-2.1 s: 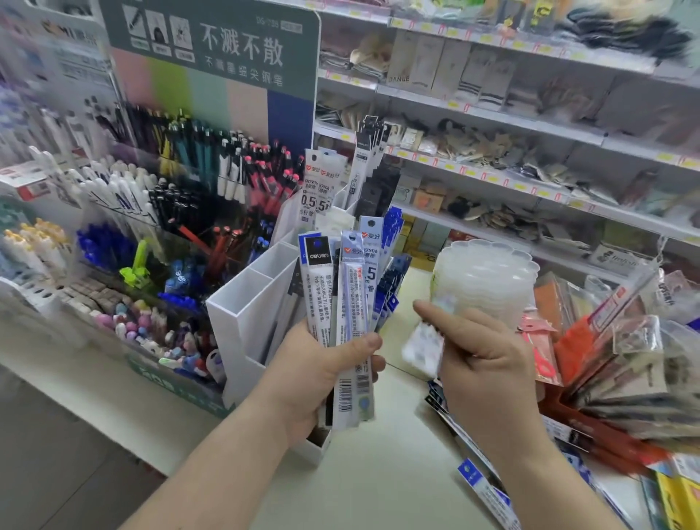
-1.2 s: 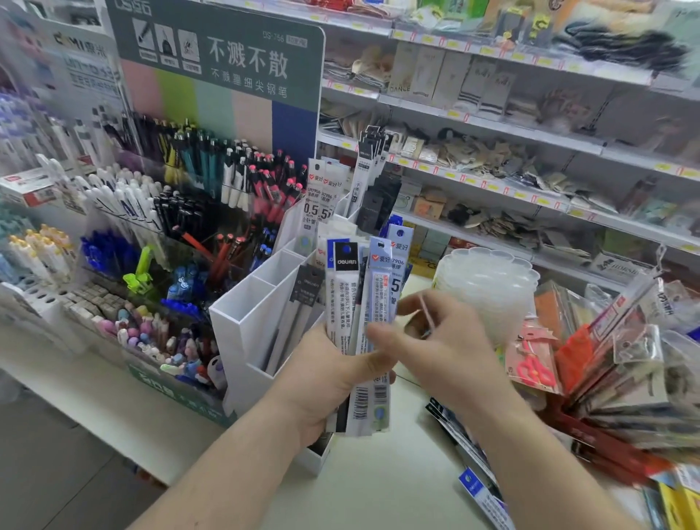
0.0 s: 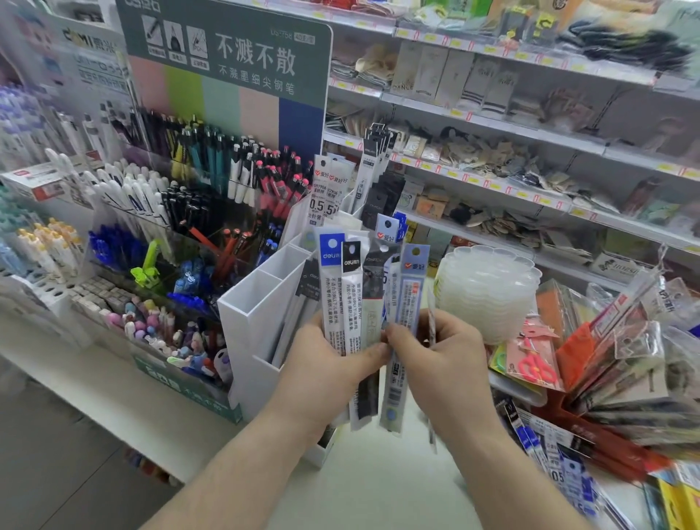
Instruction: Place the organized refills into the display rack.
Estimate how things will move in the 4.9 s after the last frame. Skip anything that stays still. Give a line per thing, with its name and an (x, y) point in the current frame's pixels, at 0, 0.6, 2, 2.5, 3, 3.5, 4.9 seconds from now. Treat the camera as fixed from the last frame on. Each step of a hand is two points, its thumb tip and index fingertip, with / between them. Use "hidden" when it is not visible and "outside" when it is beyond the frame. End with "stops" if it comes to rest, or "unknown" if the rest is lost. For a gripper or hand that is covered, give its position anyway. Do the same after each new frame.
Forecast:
bundle of packaged pen refills: (361, 322) (350, 325) (332, 333) (351, 343) (309, 313) (237, 269) (271, 297)
white 0.5 refill packet: (432, 344) hidden (418, 372) (407, 346) (423, 294) (338, 161) (327, 203)
translucent blue refill packet: (404, 333) (401, 332) (363, 327) (390, 340) (343, 310) (270, 261) (352, 305)
black and white refill packet: (384, 325) (379, 331) (349, 333) (373, 346) (327, 313) (250, 271) (295, 299)
dark gray refill packet: (372, 328) hidden hidden (358, 346) hidden hidden hidden
blue-topped Deli refill packet: (335, 317) (322, 319) (303, 327) (324, 334) (279, 307) (197, 270) (237, 291)
left hand: (388, 349)/(379, 314) (379, 359)/(375, 323) (359, 374)/(353, 330) (379, 395)/(375, 347) (343, 354)/(327, 312) (281, 305)/(259, 265) (310, 330)/(291, 290)
right hand: (388, 325)/(382, 326) (393, 305)/(358, 332) (432, 308)/(383, 309) (408, 292)/(386, 308) (433, 272)/(427, 283) (332, 152)/(339, 166) (353, 307)/(353, 314)

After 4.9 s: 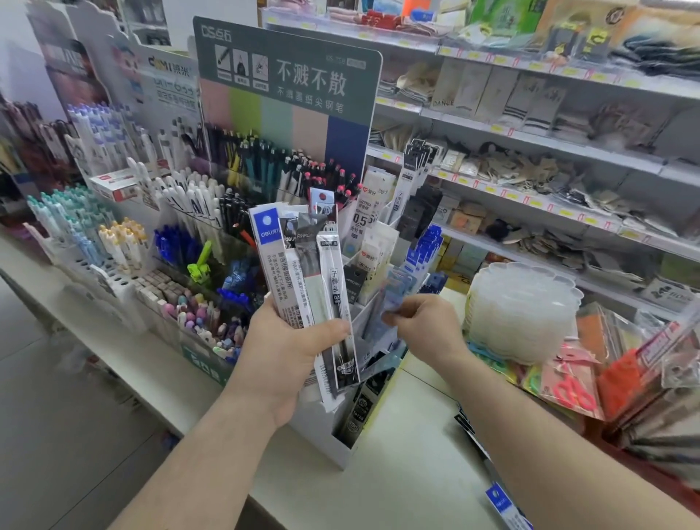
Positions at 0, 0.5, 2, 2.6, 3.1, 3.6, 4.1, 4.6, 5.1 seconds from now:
bundle of packaged pen refills: (313, 297) (319, 310) (316, 272) (388, 306) (397, 331) (380, 320) (336, 267) (324, 276) (361, 298)
black and white refill packet: (335, 301) (342, 312) (403, 176) hidden hidden hidden hidden hidden hidden
dark gray refill packet: hidden (320, 313) (327, 275) (399, 315) (450, 347) (469, 339) (451, 216) (417, 222) (421, 209)
black-topped Deli refill packet: hidden hidden hidden hidden (423, 347) (409, 332) (367, 276) (355, 282) (392, 309)
light blue 0.5 refill packets: hidden hidden hidden hidden hidden (396, 302) (347, 244) (335, 251) (376, 275)
blue-topped Deli refill packet: (283, 290) (290, 298) (293, 262) (363, 301) (373, 332) (352, 319) (307, 266) (292, 275) (336, 300)
left hand: (347, 330)/(331, 292) (350, 343)/(338, 303) (348, 293)/(339, 261) (422, 353)/(418, 308) (425, 362)/(422, 329) (402, 351)/(397, 318) (362, 292)/(353, 260) (348, 299)/(341, 266) (386, 326)/(387, 296)
right hand: (385, 314)/(385, 320) (409, 274)/(402, 281) (393, 193)/(397, 195) (367, 308)/(380, 289) (424, 318)/(415, 317) (454, 304)/(437, 319) (452, 219)/(450, 221) (401, 247)/(400, 249) (399, 265)/(393, 283)

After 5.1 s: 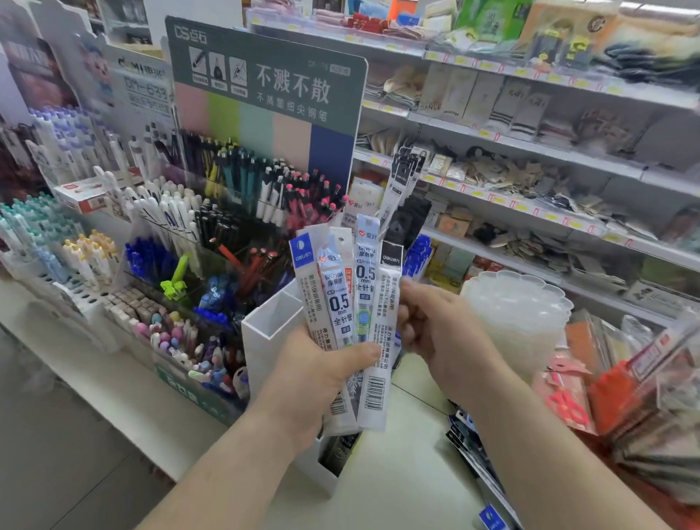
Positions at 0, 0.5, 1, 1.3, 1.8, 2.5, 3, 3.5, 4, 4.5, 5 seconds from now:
bundle of packaged pen refills: (348, 322) (376, 347) (365, 358) (367, 367) (318, 289) (307, 301) (366, 341) (398, 369) (392, 368) (354, 345) (306, 325)
black-topped Deli refill packet: (382, 333) (442, 354) (415, 353) (413, 354) (456, 189) (399, 178) hidden hidden hidden hidden hidden
light blue 0.5 refill packets: (364, 297) (405, 333) (393, 342) (372, 314) (336, 266) (326, 278) (395, 329) (441, 364) (429, 374) (470, 375) (472, 334)
blue-topped Deli refill packet: (320, 326) (353, 353) (339, 365) (349, 368) (288, 292) (281, 305) (343, 349) (369, 374) (366, 368) (341, 353) (293, 337)
left hand: (375, 353)/(377, 320) (405, 386)/(408, 362) (398, 388)/(394, 351) (412, 407)/(403, 363) (353, 311)/(352, 289) (342, 324)/(340, 297) (406, 394)/(412, 340) (417, 402)/(410, 363) (409, 397)/(401, 358) (386, 377)/(378, 341) (341, 342)/(332, 316)
right hand: (389, 286)/(383, 304) (438, 305)/(424, 333) (410, 349)/(413, 339) (409, 354)/(405, 334) (443, 197)/(444, 202) (381, 205)/(385, 209) (356, 350)/(361, 334) (410, 369)/(404, 353) (437, 353)/(404, 384) (462, 362)/(447, 366) (461, 321)/(464, 340)

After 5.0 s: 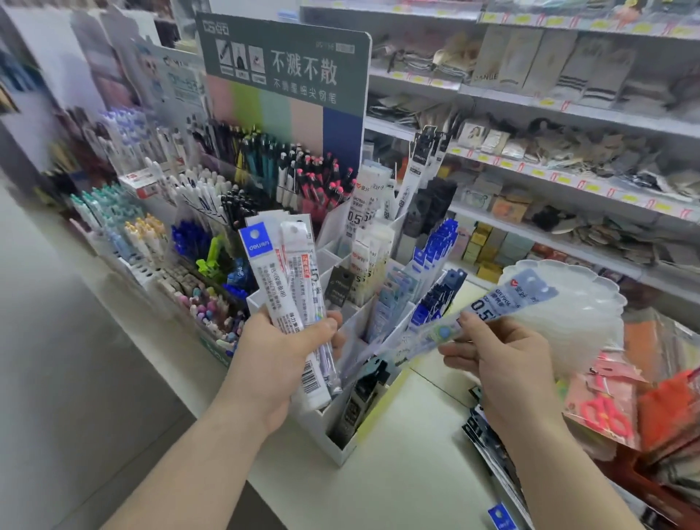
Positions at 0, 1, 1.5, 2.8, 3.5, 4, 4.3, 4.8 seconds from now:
bundle of packaged pen refills: (299, 304) (292, 299) (315, 301) (395, 341) (356, 316) (345, 315) (346, 316) (380, 328)
light blue 0.5 refill packets: (465, 322) (354, 208) (349, 223) (364, 214) stops
blue-topped Deli refill packet: (285, 315) (282, 309) (303, 308) (433, 365) (465, 292) (431, 262) (423, 271) hidden
left hand: (331, 322)/(324, 296) (331, 310)/(318, 281) (352, 317)/(340, 283) (416, 378)/(415, 342) (377, 343)/(363, 312) (373, 342)/(363, 313) (372, 345)/(361, 315) (398, 364)/(395, 322)
right hand: (463, 309)/(465, 328) (340, 224)/(364, 229) (357, 203)/(382, 214) (424, 341)/(410, 327) (469, 275)/(458, 280) (425, 263)/(422, 280) (414, 284)/(414, 294) (384, 323)/(376, 323)

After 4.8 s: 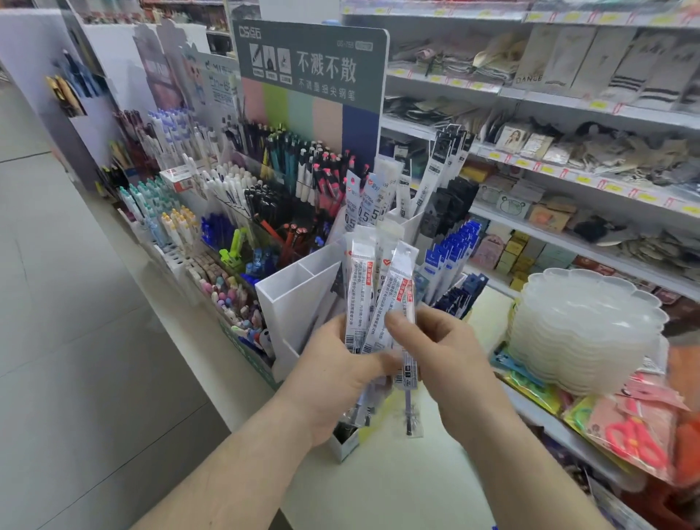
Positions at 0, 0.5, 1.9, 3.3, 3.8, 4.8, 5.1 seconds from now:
bundle of packaged pen refills: (381, 322) (412, 351) (485, 361) (386, 147) (395, 155) (423, 192) (459, 284)
small bunch of blue 0.5 refill packets: hidden (392, 348) (389, 340) (361, 212) (368, 203) (375, 198) (375, 198)
left hand: (397, 360)/(398, 318) (401, 367)/(424, 355) (394, 376)/(409, 372) (325, 214)/(347, 186) (331, 232)/(349, 196) (370, 254)/(386, 234) (450, 358)/(439, 306)
right hand: (383, 316)/(375, 316) (434, 348)/(428, 343) (437, 351)/(451, 346) (370, 162)/(376, 178) (378, 173)/(386, 192) (379, 202)/(387, 219) (427, 260)/(413, 277)

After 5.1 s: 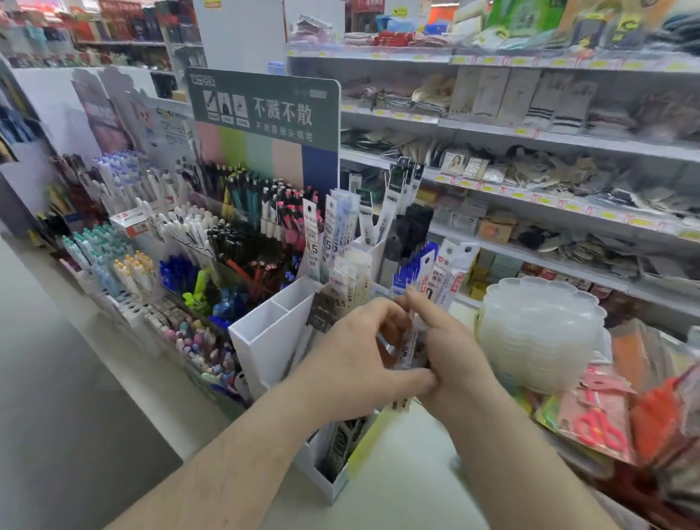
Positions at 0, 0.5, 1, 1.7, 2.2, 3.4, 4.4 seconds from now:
bundle of packaged pen refills: (430, 306) (484, 381) (464, 394) (468, 379) (456, 368) (422, 353) (409, 361)
white 0.5 refill packet: hidden (487, 393) (491, 407) (482, 410) (479, 376) (489, 386) (565, 355)
left hand: (431, 378)/(414, 329) (406, 401)/(424, 378) (462, 418)/(463, 406) (465, 434)/(477, 410) (462, 415)/(469, 392) (419, 359)/(434, 367) (448, 382)/(447, 399)
right hand: (398, 286)/(386, 304) (468, 359)/(437, 357) (477, 366)/(448, 362) (490, 345)/(463, 362) (458, 382)/(449, 366) (451, 382)/(439, 370) (569, 371)/(512, 350)

